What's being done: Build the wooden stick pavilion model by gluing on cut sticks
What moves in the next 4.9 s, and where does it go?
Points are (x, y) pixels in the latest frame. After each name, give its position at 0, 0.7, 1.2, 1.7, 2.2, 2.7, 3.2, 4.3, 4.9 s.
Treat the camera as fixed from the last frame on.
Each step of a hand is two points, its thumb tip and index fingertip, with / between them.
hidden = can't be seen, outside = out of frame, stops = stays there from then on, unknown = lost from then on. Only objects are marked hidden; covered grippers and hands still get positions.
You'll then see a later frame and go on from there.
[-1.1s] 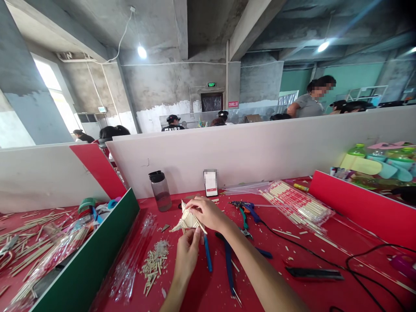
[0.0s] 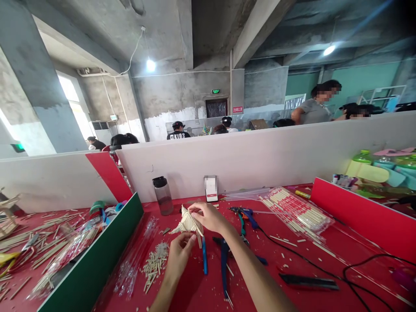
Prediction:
wooden stick pavilion model: (187, 224) (190, 223) (190, 224) (190, 222) (190, 223) (196, 211) (200, 210) (196, 212) (196, 212)
left hand: (197, 235)/(197, 239) (198, 233)/(198, 237) (202, 245)/(200, 249) (159, 236)/(157, 244) (176, 245)/(174, 254) (179, 261)/(173, 267) (170, 242)/(170, 246) unknown
right hand: (192, 213)/(187, 211) (191, 215)/(188, 213) (192, 215)/(189, 213) (192, 214)/(190, 213) (190, 213)/(188, 213) (199, 200)/(197, 202) (201, 200)/(198, 201) (203, 244)/(198, 244) (200, 256)/(195, 248)

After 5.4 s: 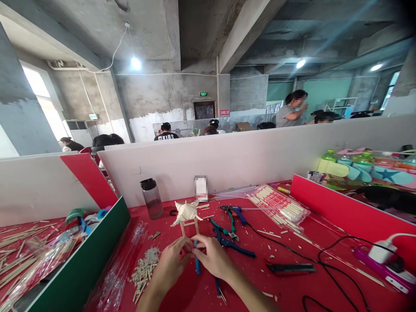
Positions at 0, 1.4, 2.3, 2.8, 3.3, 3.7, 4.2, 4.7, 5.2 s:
large dark blue cutters: (222, 241) (222, 241) (222, 241) (222, 241) (222, 241) (222, 241) (222, 241) (222, 241) (210, 243)
short wooden stick: hidden outside outside (173, 280) (190, 242) (189, 237) stops
left hand: (190, 254)/(193, 252) (144, 281)/(150, 271) (144, 272)/(157, 260) (148, 261)/(151, 259) (195, 243)/(195, 253) (195, 239)/(195, 249) (195, 239)/(196, 246) (196, 242)/(195, 250) (194, 240)/(195, 247)
right hand: (194, 250)/(187, 245) (198, 248)/(193, 249) outside (180, 282)/(181, 283) (193, 245)/(197, 245) (192, 245)/(199, 246) (202, 235)/(205, 236) (209, 264)/(222, 238) (226, 253)/(220, 237)

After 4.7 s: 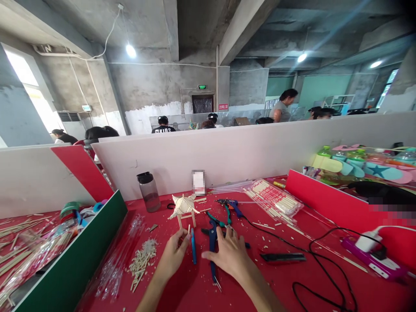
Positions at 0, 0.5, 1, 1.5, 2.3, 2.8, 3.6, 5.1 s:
large dark blue cutters: (213, 234) (206, 235) (191, 235) (192, 235) (196, 238) (201, 236) (207, 232) (200, 234)
right hand: (205, 255)/(218, 230) (221, 245)/(216, 230) (205, 244)/(199, 239) (203, 247)/(199, 243) (204, 248)/(208, 256) unknown

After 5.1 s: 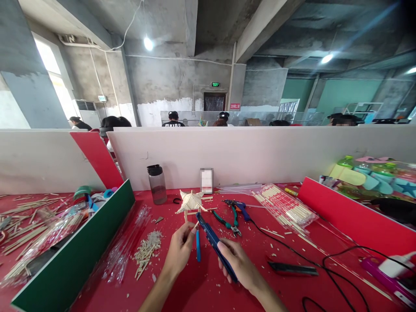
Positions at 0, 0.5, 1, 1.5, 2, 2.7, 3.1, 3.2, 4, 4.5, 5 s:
large dark blue cutters: (209, 232) (207, 232) (207, 233) (214, 232) (221, 237) (228, 260) stops
short wooden stick: (196, 226) (195, 226) (194, 228) (194, 225) (197, 227) (199, 230) (199, 230) (200, 235) (199, 242) (204, 236) (202, 249)
left hand: (197, 227)/(199, 235) (197, 228)/(199, 232) (195, 229)/(197, 230) (196, 228)/(198, 228) (199, 231)/(201, 225) (201, 233)/(204, 226) (203, 233)/(205, 227) (201, 232)/(204, 230) (200, 233)/(200, 242) (198, 230)/(197, 239) (202, 233)/(201, 238)
right hand: (218, 241)/(214, 250) (217, 243)/(212, 248) (216, 246)/(213, 246) (223, 245)/(223, 234) (224, 250)/(232, 233) (202, 228)/(201, 230) (202, 229)/(201, 232) (202, 231)/(201, 233) (201, 235)/(201, 238) (207, 228)/(206, 230) (202, 238)/(199, 241)

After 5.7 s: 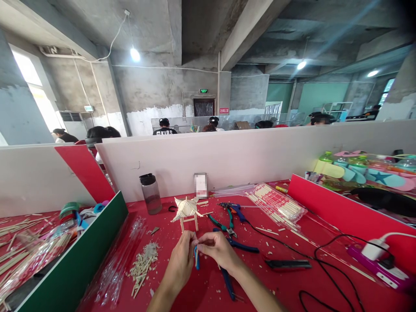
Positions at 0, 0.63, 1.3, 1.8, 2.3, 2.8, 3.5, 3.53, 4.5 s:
short wooden stick: (196, 255) (203, 235) (206, 248) (200, 238) (193, 219) stops
left hand: (196, 240)/(196, 246) (202, 243)/(198, 249) (204, 246)/(206, 258) (201, 240)/(201, 251) (195, 219)/(196, 226) (195, 218)/(197, 222) stops
right hand: (196, 246)/(195, 246) (206, 231)/(209, 232) (208, 248)/(212, 247) (212, 245)/(216, 247) (202, 219)/(200, 206) (198, 217)/(193, 205) (198, 216)/(192, 208) stops

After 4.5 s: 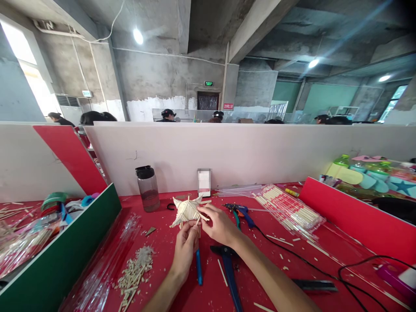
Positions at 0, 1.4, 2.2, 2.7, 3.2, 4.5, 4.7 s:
left hand: (198, 225)/(200, 225) (197, 225)/(201, 230) (198, 226)/(200, 231) (197, 225)/(202, 229) (198, 226)/(201, 231) (201, 228)/(202, 235) (201, 227)/(203, 235)

